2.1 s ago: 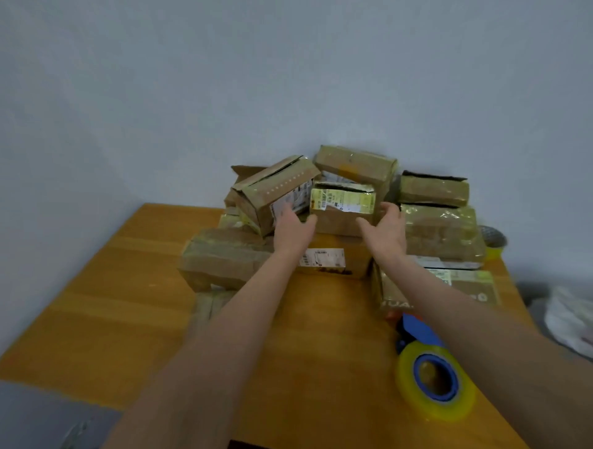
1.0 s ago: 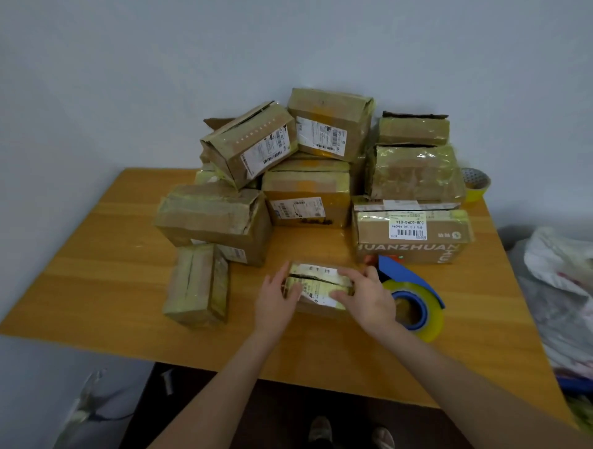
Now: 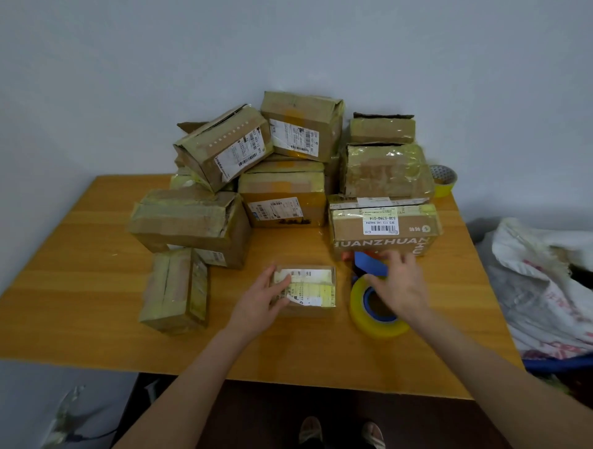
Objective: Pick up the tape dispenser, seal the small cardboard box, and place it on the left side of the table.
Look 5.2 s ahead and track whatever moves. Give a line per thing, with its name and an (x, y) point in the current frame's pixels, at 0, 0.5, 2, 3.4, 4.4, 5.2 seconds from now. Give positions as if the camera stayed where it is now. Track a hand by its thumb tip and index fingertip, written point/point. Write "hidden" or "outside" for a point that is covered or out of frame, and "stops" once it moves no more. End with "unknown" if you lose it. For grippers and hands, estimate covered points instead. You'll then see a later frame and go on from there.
blue tape dispenser with yellow roll: (378, 298) (380, 295) (316, 264) (321, 273) (338, 271) (357, 277)
left hand: (288, 296)/(289, 271) (287, 298)/(290, 271) (260, 263)/(273, 271) (262, 279)/(265, 285) (287, 301)/(284, 268) (304, 305)/(293, 267)
right hand: (362, 274)/(383, 255) (389, 297)/(404, 289) (332, 280)/(329, 247) (317, 272)/(299, 233) (338, 277)/(315, 236) (361, 288)/(336, 246)

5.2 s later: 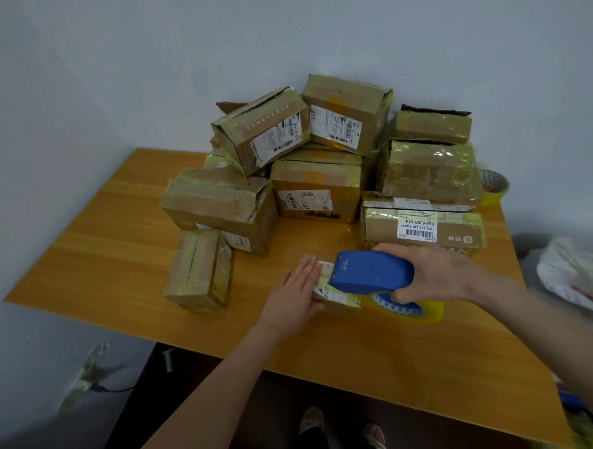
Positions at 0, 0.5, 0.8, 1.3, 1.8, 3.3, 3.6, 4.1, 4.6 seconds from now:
small cardboard box with yellow-white label: (331, 288) (329, 286) (330, 285) (326, 283) (327, 284) (326, 282) (325, 283) (328, 273) (328, 273)
blue tape dispenser with yellow roll: (387, 283) (387, 286) (397, 290) (390, 296) (414, 298) (414, 301) (425, 293) (413, 278) (421, 273)
left hand: (325, 302)/(318, 261) (330, 309)/(334, 266) (327, 310)/(338, 265) (334, 301)/(339, 266) (334, 308)/(338, 265) (351, 289)/(354, 265) (350, 292)/(354, 268) (330, 307)/(350, 274) (337, 252)/(332, 240)
right hand: (389, 295)/(368, 246) (382, 298)/(368, 251) (402, 305)/(384, 254) (386, 311)/(383, 265) (418, 315)/(401, 266) (397, 304)/(381, 271) (406, 289)/(399, 268) (402, 288)/(411, 260) (434, 296)/(419, 259)

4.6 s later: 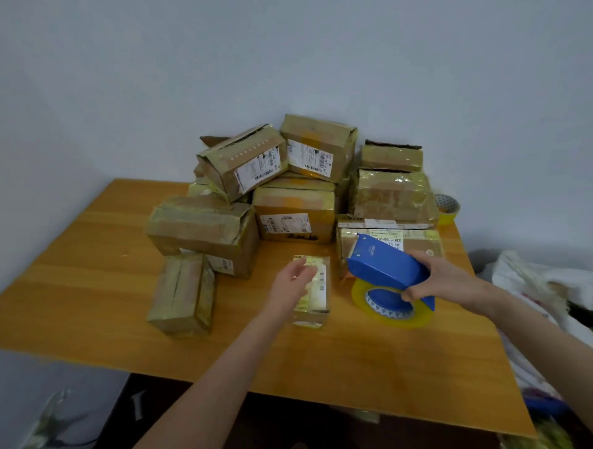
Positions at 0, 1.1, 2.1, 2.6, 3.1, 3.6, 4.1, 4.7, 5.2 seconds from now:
blue tape dispenser with yellow roll: (391, 280) (371, 303) (364, 317) (363, 319) (379, 320) (386, 322) (375, 319) (393, 319) (401, 315)
left hand: (317, 267)/(312, 258) (274, 289)/(275, 290) (274, 296)/(269, 299) (310, 310)/(316, 287) (308, 319)/(311, 290) (308, 318)/(312, 291) (312, 320)/(312, 289) (300, 297)/(296, 271) (294, 299)/(288, 281)
right hand: (403, 300)/(388, 269) (377, 319)/(359, 275) (367, 331)/(353, 293) (365, 334)/(355, 296) (384, 337)/(369, 296) (391, 340)/(375, 300) (367, 328)/(362, 307) (385, 306)/(392, 297) (395, 292)/(404, 284)

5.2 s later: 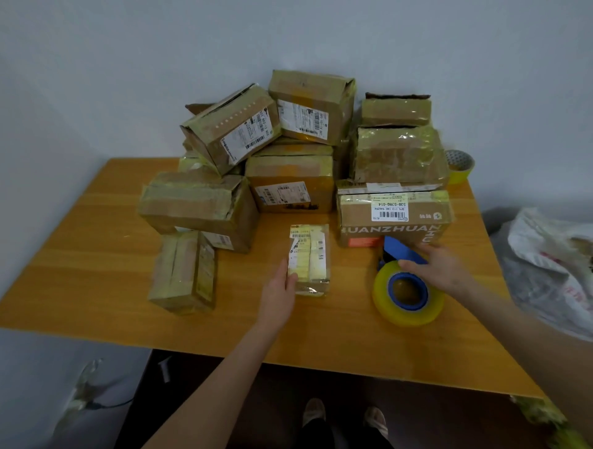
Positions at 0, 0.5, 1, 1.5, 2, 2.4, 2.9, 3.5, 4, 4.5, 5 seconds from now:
small cardboard box with yellow-white label: (309, 259) (305, 259) (307, 258) (305, 255) (297, 245) (308, 260) (313, 255) (308, 254) (307, 260) stops
blue tape dispenser with yellow roll: (406, 283) (410, 281) (410, 281) (410, 281) (410, 281) (410, 281) (403, 282) (391, 272) (386, 280) (383, 259) (361, 266)
left hand: (292, 272)/(287, 254) (291, 278)/(286, 264) (298, 286)/(293, 273) (302, 281)/(289, 272) (310, 273)/(268, 241) (279, 262)/(271, 225) (329, 287)/(314, 244) (334, 281)/(310, 242) (329, 289)/(304, 247) (307, 241)/(306, 247) (305, 257)/(310, 257)
right hand: (399, 260)/(409, 251) (320, 273)/(330, 261) (324, 281)/(329, 266) (311, 280)/(325, 254) (316, 298)/(310, 286) (314, 272)/(328, 241) (387, 267)/(409, 243) (392, 266)/(405, 240) (380, 287)/(389, 261) (397, 274)/(389, 235) (371, 287)/(358, 236)

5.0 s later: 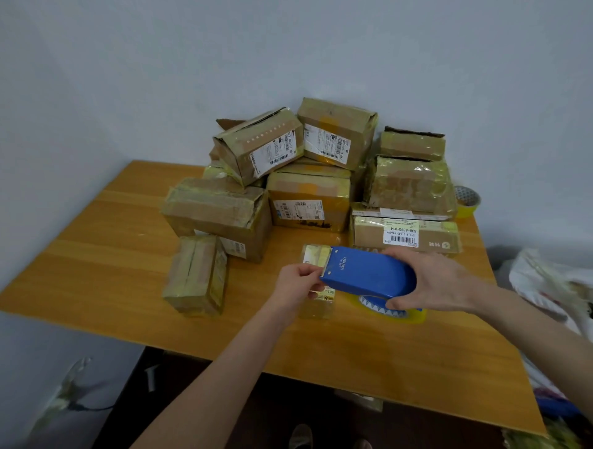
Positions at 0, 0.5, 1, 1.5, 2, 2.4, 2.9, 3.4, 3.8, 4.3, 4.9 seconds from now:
blue tape dispenser with yellow roll: (375, 282) (379, 285) (392, 306) (382, 312) (381, 313) (402, 317) (383, 314) (393, 312) (403, 307) (413, 305) (413, 305)
left hand: (320, 269)/(326, 270) (294, 267)/(294, 273) (272, 287)/(272, 293) (284, 294)/(286, 302) (317, 301)/(327, 275) (314, 319)/(328, 282) (315, 318)/(329, 281) (317, 315)/(329, 279) (312, 289)/(317, 263) (295, 285)/(284, 273) (302, 292)/(298, 284)
right hand: (385, 303)/(374, 254) (390, 307)/(372, 259) (400, 324)/(382, 284) (385, 327)/(370, 286) (383, 327)/(370, 286) (409, 333)/(391, 291) (375, 319)/(364, 296) (373, 308)/(375, 287) (404, 292)/(406, 294) (376, 272)/(384, 262) (328, 298)/(328, 286)

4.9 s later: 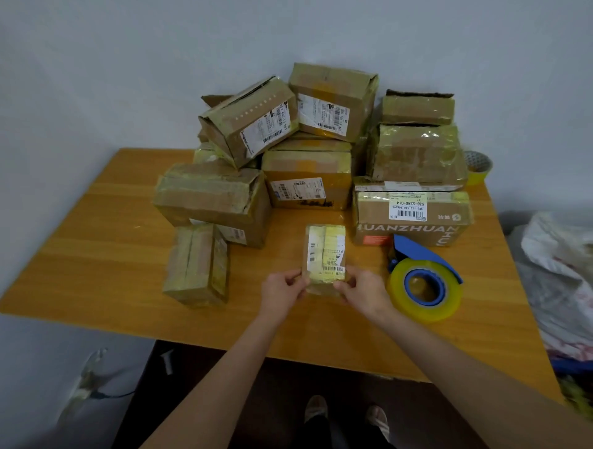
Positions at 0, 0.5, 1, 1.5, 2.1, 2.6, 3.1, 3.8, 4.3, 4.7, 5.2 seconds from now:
small cardboard box with yellow-white label: (325, 258) (326, 257) (325, 255) (325, 254) (296, 265) (241, 272) (193, 255) (74, 181) (92, 152) (110, 146) (119, 150)
small plain brown taped box: (196, 264) (196, 264) (196, 264) (196, 264) (196, 264) (195, 263) (117, 261) outside (30, 159) (76, 143) (93, 148)
left hand: (307, 277)/(302, 268) (316, 287)/(300, 272) (311, 284)/(303, 274) (310, 267)/(308, 272) (261, 260)/(262, 267) (181, 269)/(181, 283) (101, 285)/(114, 287) outside (12, 160)/(26, 173) (58, 141)/(68, 155) (77, 149)/(82, 144)
right hand: (335, 281)/(334, 268) (331, 286)/(344, 250) (330, 283)/(342, 252) (338, 266)/(342, 255) (301, 269)/(311, 269) (243, 276)/(262, 277) (204, 269)/(217, 263) (77, 186)/(106, 189) (89, 155)/(116, 162) (109, 149)/(132, 156) (123, 153)/(136, 154)

